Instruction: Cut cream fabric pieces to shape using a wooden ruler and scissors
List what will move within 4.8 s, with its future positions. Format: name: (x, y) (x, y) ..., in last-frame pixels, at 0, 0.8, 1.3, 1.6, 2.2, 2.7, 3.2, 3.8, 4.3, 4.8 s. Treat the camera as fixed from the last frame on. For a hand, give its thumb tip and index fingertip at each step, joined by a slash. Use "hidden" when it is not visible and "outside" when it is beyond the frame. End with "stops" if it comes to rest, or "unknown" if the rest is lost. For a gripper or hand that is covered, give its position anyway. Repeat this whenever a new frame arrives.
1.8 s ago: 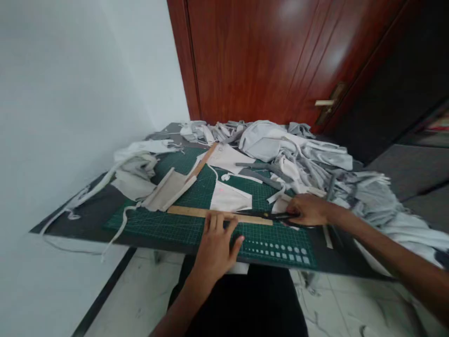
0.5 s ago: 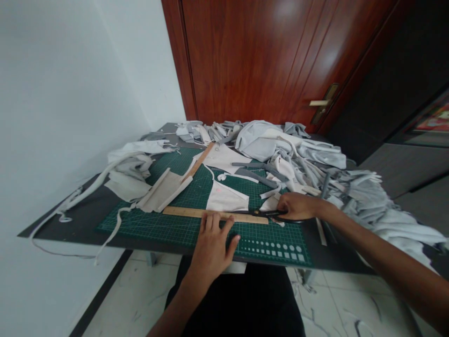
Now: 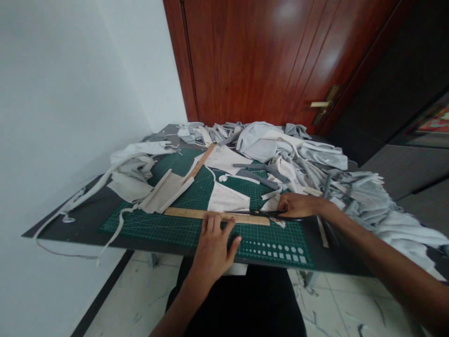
black scissors: (260, 213) (259, 213) (257, 213) (256, 215) (254, 215) (251, 214) (251, 214) (251, 213) (249, 213) (244, 213)
right hand: (274, 220)/(292, 219) (273, 220)/(291, 219) (271, 221)/(291, 218) (271, 222)/(287, 220) (270, 219)/(284, 220) (267, 219)/(281, 220) (268, 218)/(279, 220) (266, 218)/(283, 217) (264, 218)/(279, 219) (260, 219)/(273, 219)

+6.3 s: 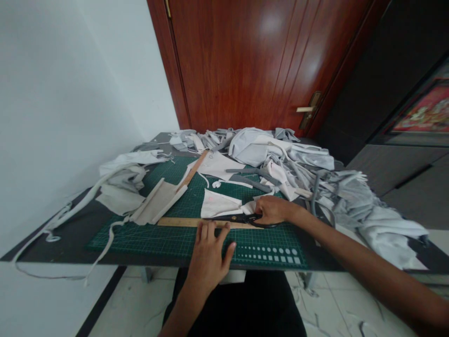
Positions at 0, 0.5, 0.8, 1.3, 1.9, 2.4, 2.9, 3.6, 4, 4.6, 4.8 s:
black scissors: (239, 218) (239, 219) (238, 219) (237, 218) (234, 218) (235, 217) (241, 206) (260, 176) (257, 184) stops
tapered cream fabric piece: (220, 204) (220, 204) (220, 204) (220, 204) (220, 204) (220, 204) (219, 196) (223, 189) stops
left hand: (231, 242)/(229, 225) (231, 242)/(230, 224) (231, 242)/(230, 225) (231, 242)/(230, 225) (231, 242)/(230, 226) (231, 242)/(230, 225) (231, 242)/(230, 225) (225, 234)/(227, 224) (220, 219)/(223, 215) stops
right hand: (253, 221)/(264, 222) (253, 221)/(263, 223) (253, 221)/(263, 222) (252, 221)/(262, 221) (247, 223)/(260, 221) (249, 219)/(259, 215) (255, 208)/(264, 207) (270, 184)/(277, 186) (270, 190)/(276, 189) stops

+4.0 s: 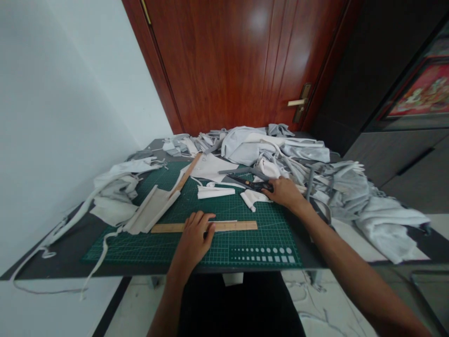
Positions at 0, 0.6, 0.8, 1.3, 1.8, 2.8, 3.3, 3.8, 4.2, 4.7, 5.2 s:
narrow cream fabric strip: (220, 221) (220, 221) (220, 221) (220, 221) (220, 221) (220, 221) (218, 223) (222, 222) (221, 225) (220, 222) (211, 196)
left hand: (213, 224)/(216, 219) (213, 225)/(216, 220) (213, 224)/(215, 220) outside outside (216, 226)/(218, 225) (217, 228)/(217, 227) (217, 228)/(216, 228) (208, 227)/(213, 227) (214, 225)/(216, 214) (213, 202)/(216, 202)
right hand: (263, 189)/(270, 187) (263, 191)/(271, 191) (263, 191)/(270, 189) (263, 192)/(269, 188) (263, 191)/(269, 188) (256, 189)/(255, 186) (233, 222)/(235, 223) (237, 217)/(239, 220) (236, 227)/(232, 217) (237, 221)/(233, 214) (236, 221)/(237, 217)

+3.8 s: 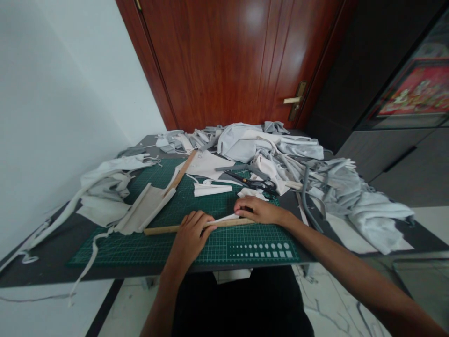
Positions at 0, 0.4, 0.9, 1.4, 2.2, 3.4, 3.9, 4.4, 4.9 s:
narrow cream fabric strip: (220, 220) (219, 222) (218, 219) (208, 194) (228, 190) (236, 204) (232, 217) (236, 221) (233, 216)
left hand: (214, 226)/(213, 226) (205, 225)/(211, 225) (211, 223)/(214, 211) (211, 199)/(214, 199) (232, 178)/(230, 182) (246, 195)/(242, 197) (241, 213)/(237, 216) (229, 221)/(228, 224) (226, 214)/(226, 217)
right hand: (235, 214)/(237, 217) (235, 225)/(230, 215) (235, 218)/(231, 211) (234, 218)/(235, 214) (239, 214)/(237, 206) (246, 195)/(245, 194) (244, 209)/(251, 215) (250, 226)/(253, 224) (243, 214)/(248, 217)

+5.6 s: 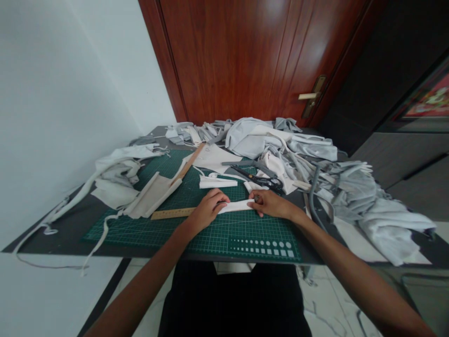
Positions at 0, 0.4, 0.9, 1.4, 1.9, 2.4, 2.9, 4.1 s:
narrow cream fabric strip: (235, 206) (234, 207) (234, 206) (232, 206) (232, 206) (232, 206) (232, 206) (240, 190)
left hand: (227, 203)/(229, 205) (226, 205)/(233, 208) (230, 210)/(233, 205) (257, 211)/(259, 214) (264, 203)/(267, 206) (263, 203)/(262, 212) (273, 229)/(279, 242) (249, 191)/(243, 196)
right hand: (247, 205)/(251, 205) (248, 208)/(249, 206) (249, 205)/(249, 206) (261, 175)/(247, 184) (260, 176)/(253, 189) (257, 174)/(250, 193) (252, 182)/(249, 194) (254, 182)/(250, 185)

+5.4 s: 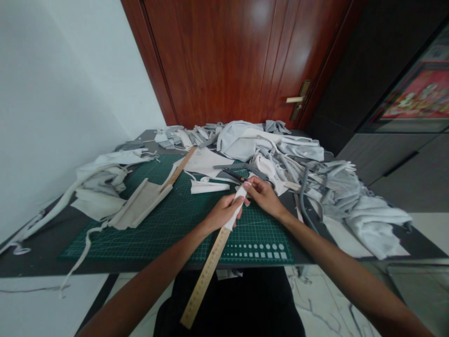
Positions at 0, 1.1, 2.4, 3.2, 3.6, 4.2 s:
narrow cream fabric strip: (235, 206) (237, 207) (235, 211) (235, 209) (235, 209) (224, 199)
left hand: (246, 197)/(247, 205) (249, 200)/(247, 207) (247, 201)/(249, 208) (246, 201)/(249, 207) (244, 203)/(246, 210) (229, 189)/(233, 195)
right hand: (244, 185)/(246, 190) (244, 183)/(247, 188) (244, 188)/(244, 191) (243, 186)/(244, 188) (241, 186)/(244, 187) (263, 184)/(263, 182)

